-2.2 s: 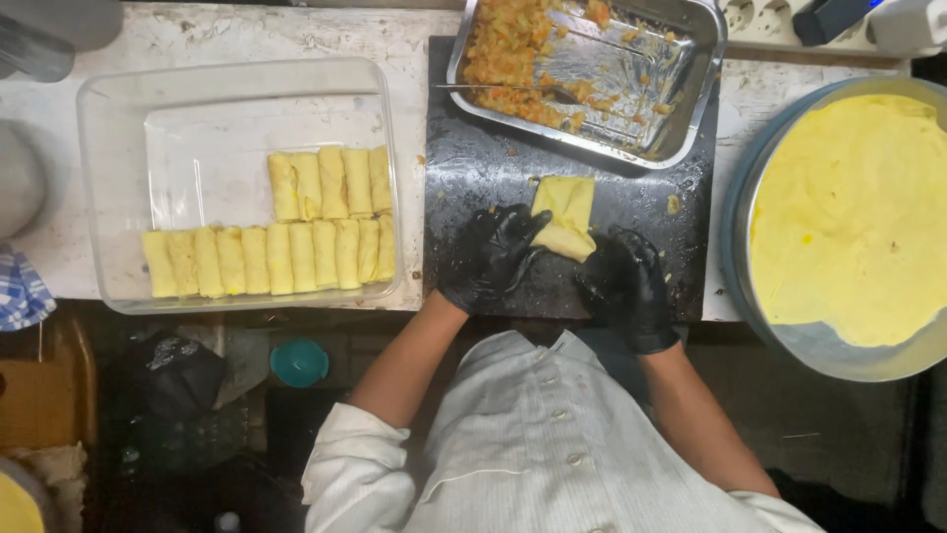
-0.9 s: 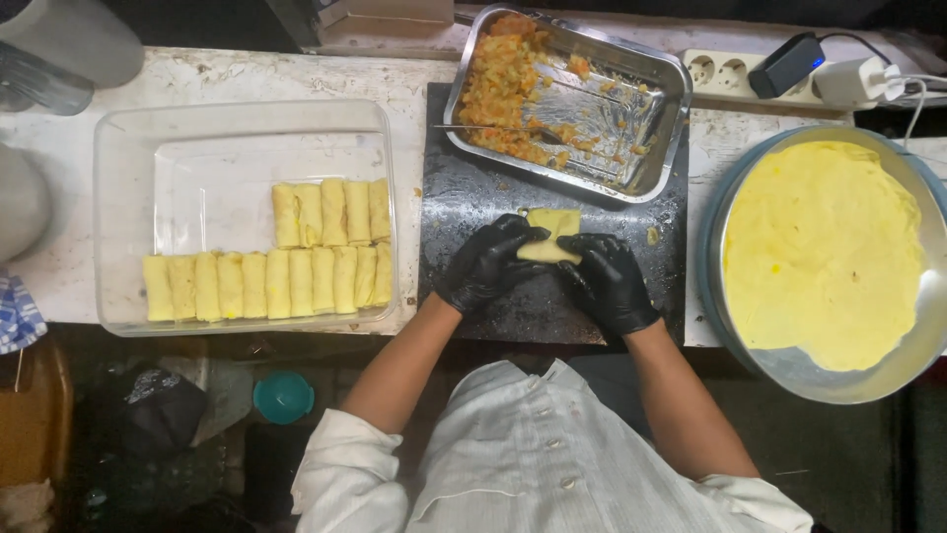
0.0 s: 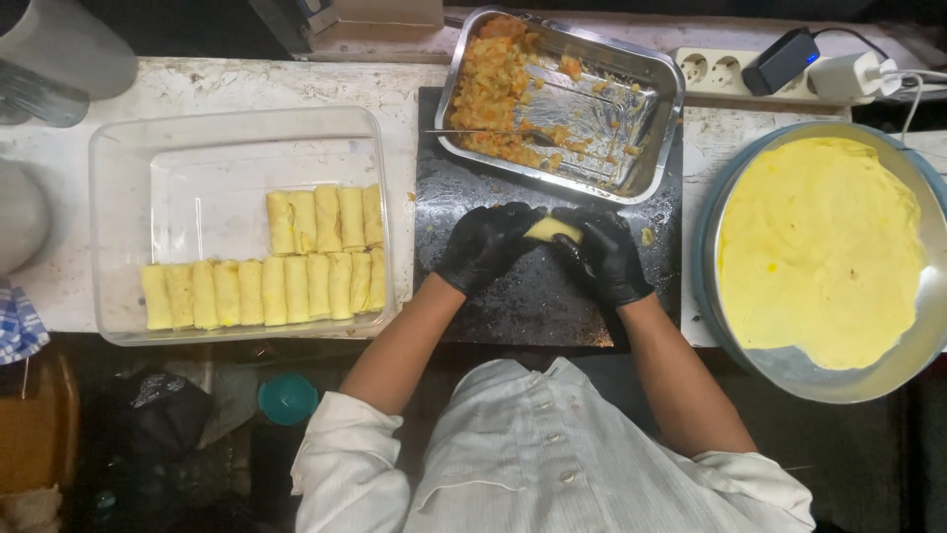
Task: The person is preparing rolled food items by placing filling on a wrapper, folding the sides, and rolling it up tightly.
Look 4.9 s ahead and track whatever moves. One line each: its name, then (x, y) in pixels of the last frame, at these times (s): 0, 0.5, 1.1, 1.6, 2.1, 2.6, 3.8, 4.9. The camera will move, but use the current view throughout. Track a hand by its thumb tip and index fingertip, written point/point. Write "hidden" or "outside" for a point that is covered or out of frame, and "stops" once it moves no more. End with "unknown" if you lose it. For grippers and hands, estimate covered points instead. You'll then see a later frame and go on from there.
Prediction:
yellow filled roll: (552, 230) (540, 214) (534, 266) (473, 297) (227, 200) (252, 223) (255, 230) (279, 220)
left hand: (539, 239)/(541, 213) (547, 216)/(542, 187) (531, 300)/(510, 236) (480, 319)/(476, 283) (251, 210)/(229, 197) (261, 222)/(242, 213) (254, 206)/(234, 201) (748, 241)/(766, 223)
right hand: (550, 237)/(558, 215) (545, 230)/(549, 208) (533, 276)/(545, 246) (500, 324)/(500, 268) (567, 334)/(561, 309) (569, 325)/(575, 306) (555, 336)/(550, 314) (816, 221)/(815, 204)

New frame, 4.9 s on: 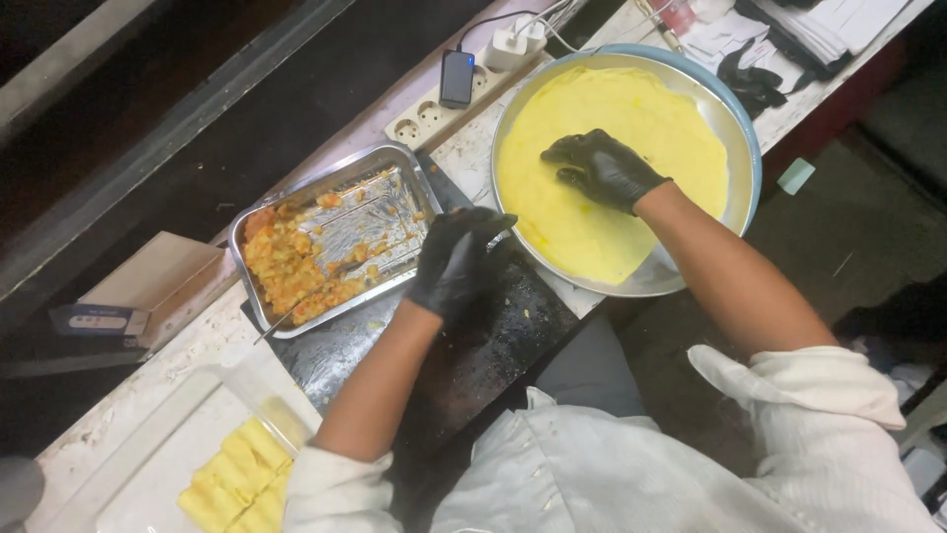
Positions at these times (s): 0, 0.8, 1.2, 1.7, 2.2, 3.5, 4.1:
left hand: (508, 242)/(509, 218) (513, 198)/(513, 186) (518, 208)/(520, 187) (540, 208)/(539, 212) (553, 199)/(558, 196) (519, 173)/(516, 182) (541, 183)/(550, 175)
right hand: (556, 175)/(548, 162) (537, 169)/(539, 167) (545, 233)/(552, 219) (558, 232)/(566, 220) (561, 238)/(573, 215) (565, 233)/(569, 211) (548, 179)/(534, 155)

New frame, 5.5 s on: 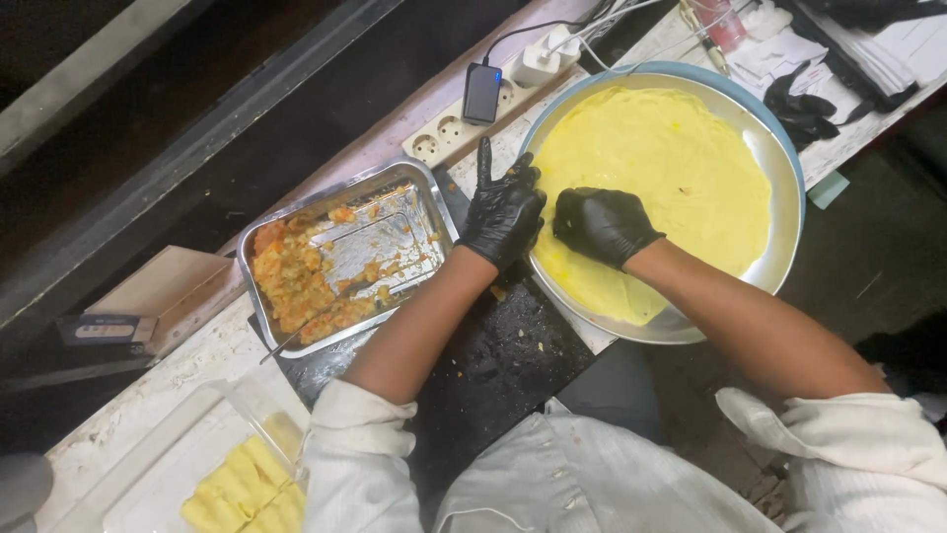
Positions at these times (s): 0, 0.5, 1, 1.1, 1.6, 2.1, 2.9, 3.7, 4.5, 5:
left hand: (538, 224)/(541, 205) (558, 222)/(555, 205) (551, 187)/(554, 161) (556, 197)/(556, 181) (554, 211)/(555, 202) (540, 206)/(544, 195) (565, 221)/(574, 197) (574, 211)/(585, 198) (576, 189)/(584, 171) (550, 196)/(551, 186)
right hand: (554, 228)/(562, 223) (582, 214)/(580, 209) (567, 216)/(565, 199) (565, 218)/(561, 200) (574, 221)/(570, 206) (545, 241)/(560, 222) (577, 259)/(581, 237) (572, 216)/(583, 214) (573, 225)/(584, 206) (579, 217)/(583, 207)

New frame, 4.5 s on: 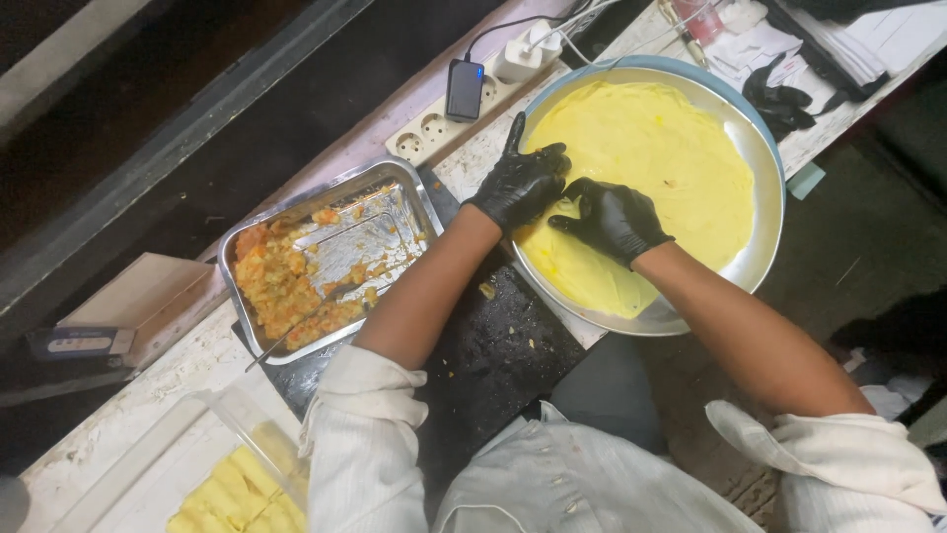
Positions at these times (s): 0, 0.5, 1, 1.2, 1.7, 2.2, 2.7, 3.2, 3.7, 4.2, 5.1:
thin yellow crepe wrapper: hidden hidden hidden hidden (607, 264) (599, 268) (628, 230) (645, 220) (640, 209) (647, 191) (587, 159)
left hand: (560, 184)/(568, 166) (534, 191)/(535, 181) (532, 191)/(506, 154) (557, 249)/(550, 235) (563, 254)/(558, 245) (586, 234)/(587, 239) (618, 236)/(602, 193) (647, 213)/(640, 193) (636, 234)/(619, 197) (635, 207)/(626, 179) (573, 167)/(558, 148)
right hand: (557, 219)/(568, 200) (564, 211)/(567, 201) (592, 224)/(572, 229) (596, 259)/(575, 235) (642, 288)/(639, 265) (594, 309)/(607, 290) (647, 234)/(641, 215) (659, 246)/(647, 190) (662, 215)/(650, 187) (654, 214)/(639, 167) (617, 142)/(608, 120)

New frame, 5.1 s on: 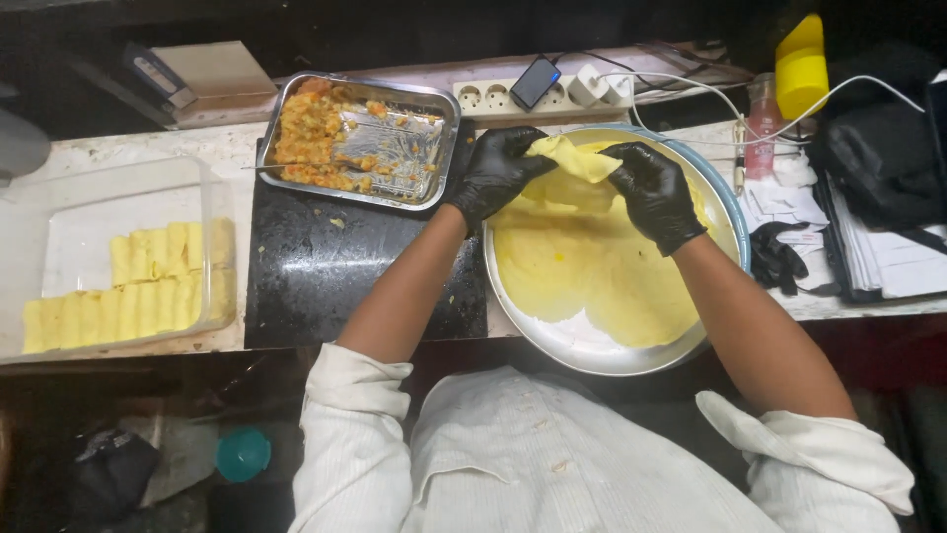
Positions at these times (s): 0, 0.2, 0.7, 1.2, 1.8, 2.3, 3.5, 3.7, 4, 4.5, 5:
thin yellow crepe wrapper: (574, 169) (575, 194) (536, 267) (325, 245) (282, 255) (306, 243) (337, 268) (352, 280) (342, 284) (335, 283) (345, 284)
left hand: (558, 166)/(557, 145) (554, 194)/(550, 169) (519, 273)/(515, 236) (292, 241)/(291, 230) (264, 285)/(267, 277) (257, 234)/(262, 222) (314, 244)/(310, 222) (337, 244)/(332, 225) (322, 241)/(323, 235) (310, 255)/(313, 242) (317, 261)/(313, 253)
right hand: (605, 172)/(608, 150) (598, 162)/(603, 151) (511, 243)/(517, 229) (370, 235)/(364, 210) (319, 280)/(312, 272) (358, 220)/(360, 204) (351, 240)/(353, 225) (345, 243)/(353, 222) (338, 239)/(346, 216) (331, 252)/(331, 226) (348, 222)/(352, 213)

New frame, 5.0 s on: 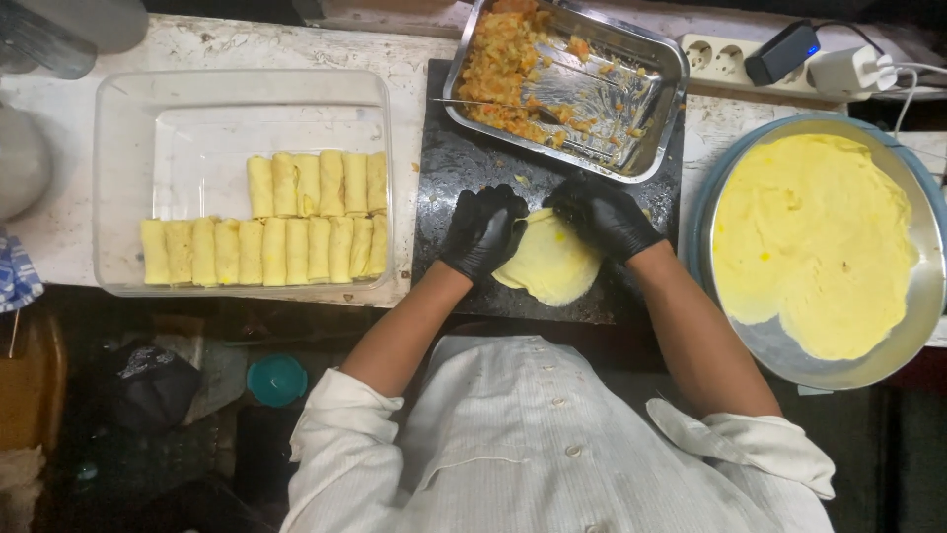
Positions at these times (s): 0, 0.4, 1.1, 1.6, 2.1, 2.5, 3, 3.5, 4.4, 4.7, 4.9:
thin yellow crepe wrapper: (550, 258) (549, 261) (540, 250) (541, 246) (535, 244) (536, 243) (544, 236) (542, 241) stops
portion of orange vegetable filling: hidden hidden hidden hidden hidden hidden hidden hidden (505, 67) (550, 91) (576, 91)
left hand: (520, 226)/(521, 217) (517, 225)/(519, 224) (506, 219)/(508, 209) (529, 197)/(523, 193) (530, 200)/(530, 183) (509, 205)/(520, 194) (516, 293)/(517, 264) (511, 307)/(510, 285) (504, 171)/(500, 131) stops
right hand: (570, 189)/(560, 174) (562, 219)/(552, 191) (555, 228)/(553, 211) (545, 267)/(546, 227) (547, 267)/(549, 229) (548, 268)/(550, 230) (561, 306)/(561, 280) (566, 295)/(564, 273) (484, 53)/(492, 48) (547, 82)/(541, 61) (564, 65)/(558, 61)

